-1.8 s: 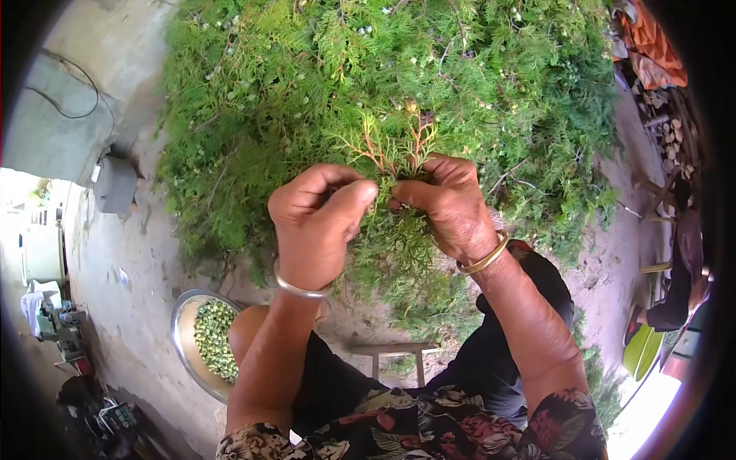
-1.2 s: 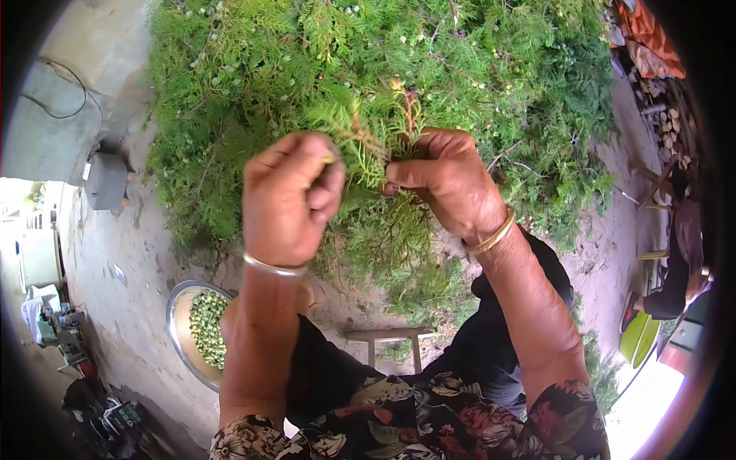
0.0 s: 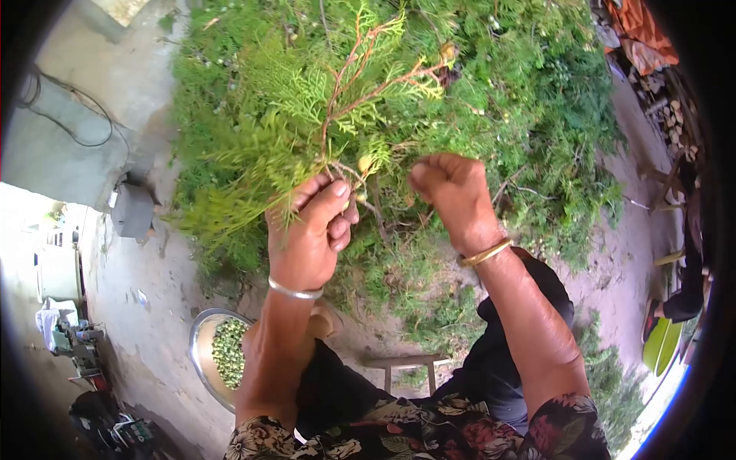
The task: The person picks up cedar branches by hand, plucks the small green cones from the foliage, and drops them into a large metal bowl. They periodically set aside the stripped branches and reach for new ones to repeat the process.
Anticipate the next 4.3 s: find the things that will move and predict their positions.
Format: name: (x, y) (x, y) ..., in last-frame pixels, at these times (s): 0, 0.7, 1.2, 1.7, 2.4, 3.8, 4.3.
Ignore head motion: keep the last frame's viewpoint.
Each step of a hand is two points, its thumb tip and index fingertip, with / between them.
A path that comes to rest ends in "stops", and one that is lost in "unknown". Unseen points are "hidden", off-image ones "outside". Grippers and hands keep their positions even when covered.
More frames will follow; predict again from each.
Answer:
small cedar sprig with reddish stem: (324, 132) (302, 164) (343, 166) (319, 150) (350, 159) (334, 166) (323, 168)
handful of small green cones: hidden hidden hidden hidden hidden (349, 240) (335, 233)
left hand: (340, 184)/(345, 186) (319, 215)/(323, 220) (354, 218)/(356, 223) (342, 206)/(346, 211) (355, 205)/(359, 211) (353, 208)/(358, 208) (333, 205)/(341, 212)
right hand: (423, 162)/(418, 169) (364, 185)/(365, 177) (378, 189)/(378, 195) (367, 216)/(369, 215) (372, 211)/(373, 222) (382, 183)/(364, 191) (421, 174)/(418, 200)

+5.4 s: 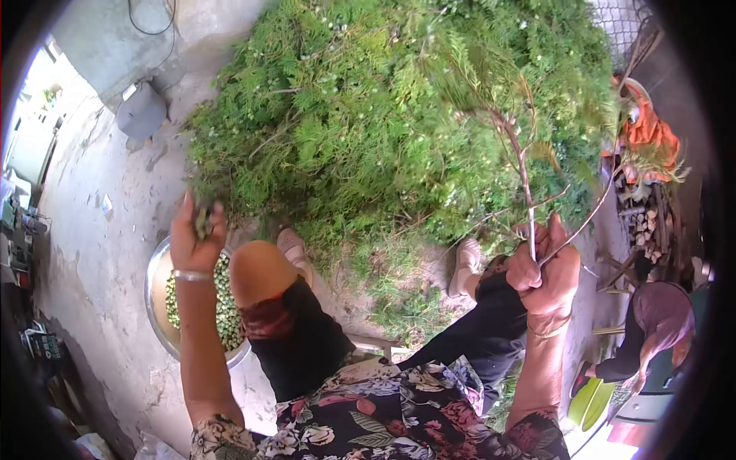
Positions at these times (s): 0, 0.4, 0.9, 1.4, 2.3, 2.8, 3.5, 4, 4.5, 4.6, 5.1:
forked cedar branch: (523, 161) (524, 223) (496, 242) (426, 223) (458, 194) (467, 165) (448, 163) (445, 164) (415, 166) (413, 167) (444, 178)
left hand: (190, 193)/(200, 201) (180, 294)/(179, 292) (259, 301)/(250, 271) (406, 284)/(411, 255) (432, 230)/(438, 234) (412, 166)/(414, 154) (396, 159)/(405, 154) (392, 152)/(394, 148) (358, 139)/(356, 128) (355, 137)/(353, 130) (360, 120)/(370, 118)
right hand: (558, 217)/(523, 226) (549, 278)/(513, 302) (492, 302)/(454, 314) (423, 315)/(450, 298) (456, 213)/(457, 205) (468, 169)/(472, 170) (457, 165)/(457, 168) (457, 172)/(461, 173) (433, 183)/(436, 190) (430, 185)/(437, 192) (463, 181)/(468, 184)

